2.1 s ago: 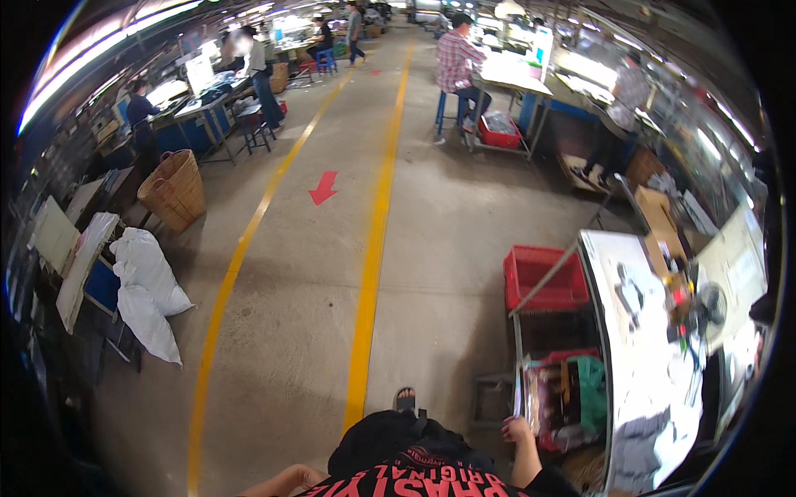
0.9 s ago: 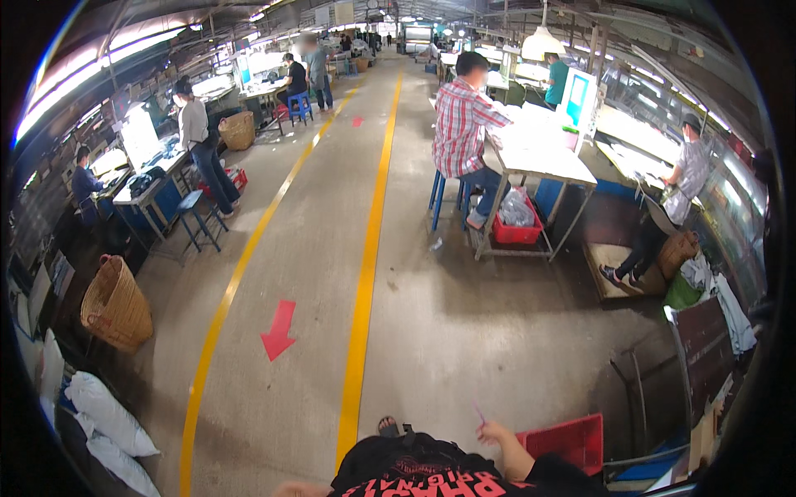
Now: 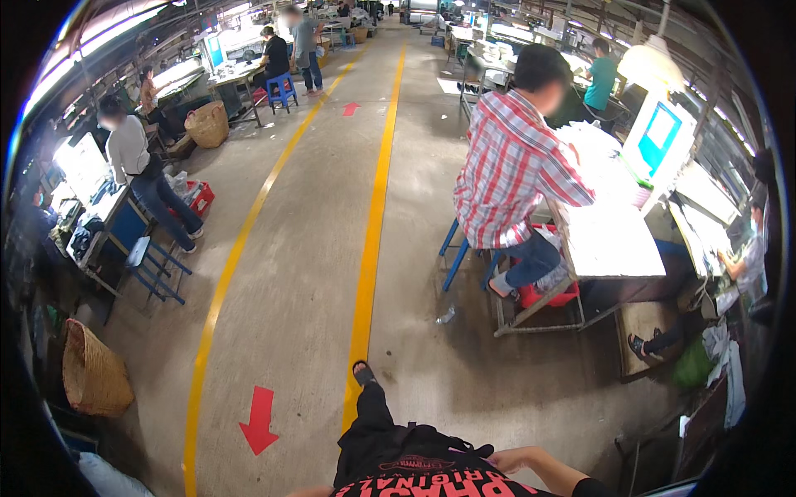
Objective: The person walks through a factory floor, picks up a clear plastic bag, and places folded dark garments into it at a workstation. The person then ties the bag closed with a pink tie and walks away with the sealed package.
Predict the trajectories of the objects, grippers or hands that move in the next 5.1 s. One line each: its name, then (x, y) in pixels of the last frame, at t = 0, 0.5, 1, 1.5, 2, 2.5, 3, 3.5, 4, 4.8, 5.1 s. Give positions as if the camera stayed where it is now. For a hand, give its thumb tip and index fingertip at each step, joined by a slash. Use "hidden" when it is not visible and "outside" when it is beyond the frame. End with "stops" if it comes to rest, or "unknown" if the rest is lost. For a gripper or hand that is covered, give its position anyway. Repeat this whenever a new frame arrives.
pink striped pen: (469, 443) (437, 297) (407, 183) (389, 124) (392, 97) (386, 83) (392, 66) (389, 59) (399, 62) (370, 47) (369, 44)
left hand: (340, 485)/(343, 486) (305, 331)/(308, 339) (323, 212)/(325, 219) (326, 140)/(328, 146) (344, 108)/(344, 114) (347, 88)/(348, 93) (357, 73)/(358, 77) (358, 59)/(359, 60) (361, 61)/(361, 64) (358, 47)/(357, 50) (355, 45)/(354, 47)
right hand: (483, 474)/(479, 477) (436, 332)/(433, 336) (413, 187)/(416, 190) (393, 124)/(394, 127) (395, 97)/(397, 99) (392, 80)/(389, 85) (392, 65)/(392, 67) (392, 58)/(393, 59) (396, 63)/(395, 64) (371, 45)/(372, 48) (369, 43)/(370, 45)

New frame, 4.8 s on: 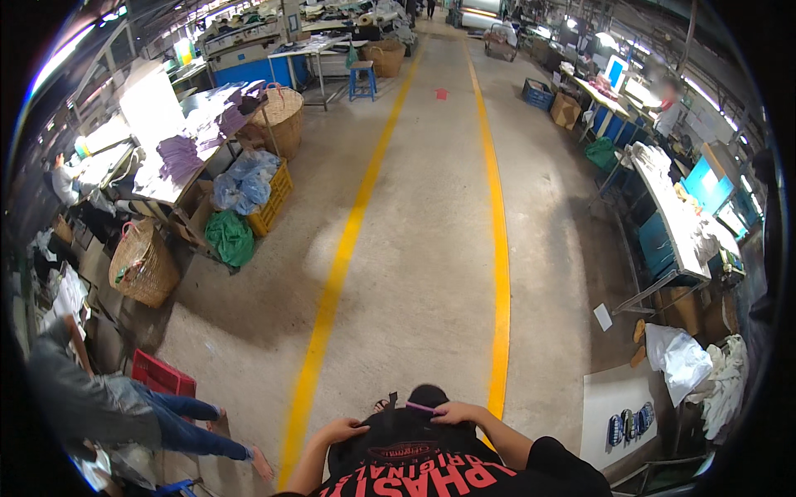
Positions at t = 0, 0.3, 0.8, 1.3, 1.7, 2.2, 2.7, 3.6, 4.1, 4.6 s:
pink striped pen: (422, 408) (421, 299) (388, 214) (379, 149) (385, 116) (376, 90) (382, 65) (369, 55) (354, 54) (347, 49)
left hand: (361, 423)/(358, 424) (348, 310)/(343, 319) (293, 267)/(296, 269) (296, 173)/(297, 177) (310, 134)/(313, 138) (315, 124)/(317, 127) (325, 83)/(326, 87) (309, 67)/(307, 68) (307, 57)/(304, 57) (308, 57)/(305, 57)
right hand: (429, 422)/(431, 420) (419, 305)/(424, 309) (393, 220)/(395, 227) (379, 153)/(379, 154) (387, 118)/(386, 119) (378, 90)/(376, 93) (378, 67)/(384, 65) (365, 58)/(364, 61) (355, 55)/(356, 57) (351, 47)/(353, 47)

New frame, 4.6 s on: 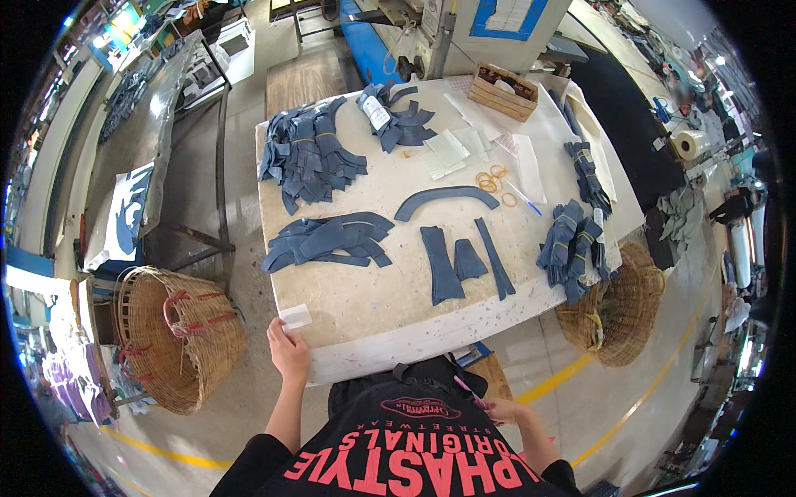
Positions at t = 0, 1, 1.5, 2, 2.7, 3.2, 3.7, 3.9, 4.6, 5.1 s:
pink striped pen: (469, 391) (503, 398) (523, 320) (603, 242) (635, 253) (577, 216) (592, 166) (585, 151) (641, 179) (672, 234)
narrow bundle of dark blue fabric pieces with long white label: (597, 245) (597, 245) (597, 245) (597, 245) (627, 248) (589, 228) (587, 234) stops
thick bundle of dark blue fabric pieces with handwritten tag: (587, 176) (587, 176) (587, 176) (587, 176) (587, 176) (587, 176) (587, 176) (580, 160) (623, 167) (636, 183)
left hand: (291, 333)/(283, 320) (272, 331)/(261, 320) (256, 325)/(252, 331) (255, 327)/(250, 333) (252, 328)/(252, 335) (256, 326)/(252, 334) (254, 328)/(250, 336) (252, 326)/(251, 336) (255, 325)/(256, 333) (363, 256)/(361, 239)
right hand: (473, 415)/(479, 416) (505, 425)/(504, 426) (538, 331)/(533, 332) (601, 261)/(607, 253) (623, 256)/(628, 256) (582, 240)/(597, 226) (591, 184)/(597, 179) (578, 165)/(589, 165) (624, 185)/(641, 172) (638, 223)/(666, 196)

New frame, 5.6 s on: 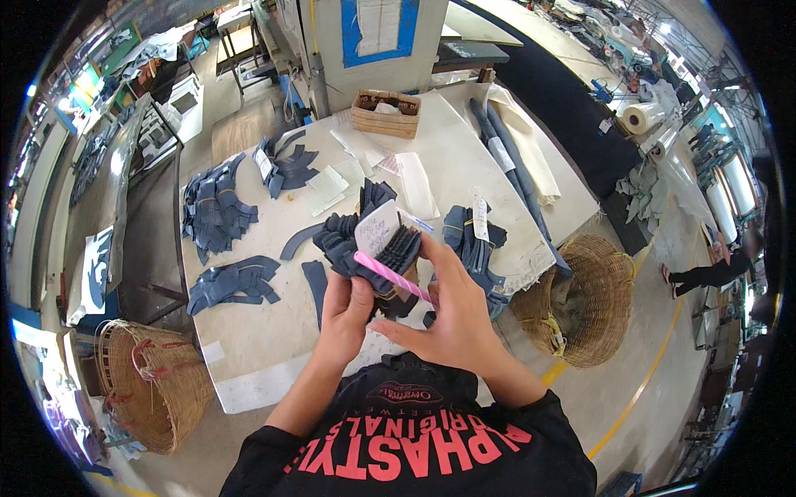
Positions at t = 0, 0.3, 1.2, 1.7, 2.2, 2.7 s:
pink striped pen: (392, 276) (430, 272) (461, 262) (464, 257) (465, 248) (419, 248)
thick bundle of dark blue fabric pieces with handwritten tag: (373, 252) (380, 260) (395, 266) (391, 270) (391, 271) (380, 280)
left hand: (354, 279)/(363, 247) (367, 286)/(369, 254) (388, 274)/(387, 250) (381, 270)/(388, 252) (383, 285)/(384, 261) (360, 310)/(369, 270)
right hand: (381, 318)/(420, 234) (388, 302)/(419, 233) (406, 305)/(423, 248) (413, 305)/(424, 245) (408, 303)/(420, 248) (380, 309)/(396, 263)

